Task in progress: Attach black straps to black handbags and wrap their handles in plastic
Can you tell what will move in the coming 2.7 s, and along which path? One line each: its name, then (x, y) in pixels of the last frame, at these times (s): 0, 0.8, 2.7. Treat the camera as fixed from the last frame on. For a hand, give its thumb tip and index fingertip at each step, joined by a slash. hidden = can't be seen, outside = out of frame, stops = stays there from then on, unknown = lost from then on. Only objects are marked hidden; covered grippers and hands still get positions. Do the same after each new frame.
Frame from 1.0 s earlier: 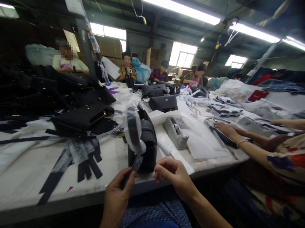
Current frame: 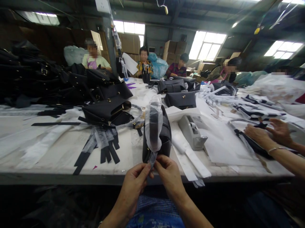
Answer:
black handbag with plastic-wrapped handle: (157, 133) (155, 133) (171, 56)
left hand: (132, 166)/(133, 179) (131, 168)/(136, 168) (104, 126)/(106, 123)
right hand: (133, 162)/(131, 165) (125, 166)/(123, 163) (167, 62)/(165, 71)

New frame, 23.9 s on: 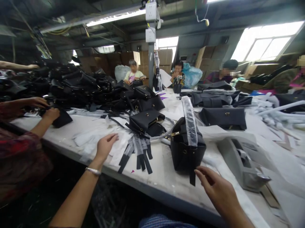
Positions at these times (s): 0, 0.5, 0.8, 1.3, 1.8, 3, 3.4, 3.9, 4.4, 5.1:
small translucent plastic sheet: hidden (184, 198) (191, 207) (183, 202) (182, 203) (193, 172) (190, 171) (191, 167) (190, 183) (190, 174)
left hand: (99, 139)/(99, 137) (154, 199)/(154, 194) (163, 206)/(162, 197) (163, 200)/(160, 201) (161, 203)/(161, 199) (168, 166)/(167, 163) (167, 170)/(168, 166) (171, 175)/(175, 171) (169, 171)/(170, 172) (174, 174)/(169, 173)
right hand: (180, 176)/(181, 176) (172, 186)/(172, 198) (173, 196)/(172, 202) (174, 182)/(174, 182) (173, 181)/(173, 192) (172, 160)/(171, 166) (170, 158)/(171, 170) (169, 159)/(172, 173) (169, 159)/(173, 172) (198, 162)/(195, 166)

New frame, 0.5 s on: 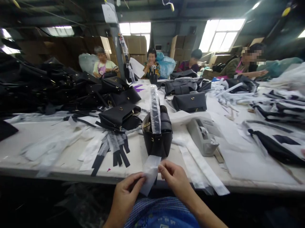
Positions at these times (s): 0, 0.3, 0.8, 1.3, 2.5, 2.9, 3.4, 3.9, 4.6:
black handbag with plastic-wrapped handle: (158, 132) (158, 132) (157, 132) (158, 129) (157, 125) (156, 123) (156, 125) (156, 126) (155, 132)
small translucent plastic sheet: (150, 174) (155, 180) (150, 178) (150, 179) (157, 151) (155, 150) (154, 147) (154, 161) (155, 153)
left hand: (125, 184)/(126, 180) (132, 188)/(133, 180) (133, 182)/(132, 183) (132, 185)/(133, 181) (137, 151)/(137, 149) (136, 155)/(137, 151) (139, 159)/(143, 153) (137, 155)/(139, 156) (142, 157)/(140, 156)
right hand: (139, 168)/(140, 178) (141, 176)/(140, 181) (144, 164)/(144, 163) (140, 163)/(140, 173) (140, 145)/(140, 150) (138, 143)/(141, 153) (136, 145)/(140, 156) (137, 145)/(142, 155) (161, 141)/(159, 145)

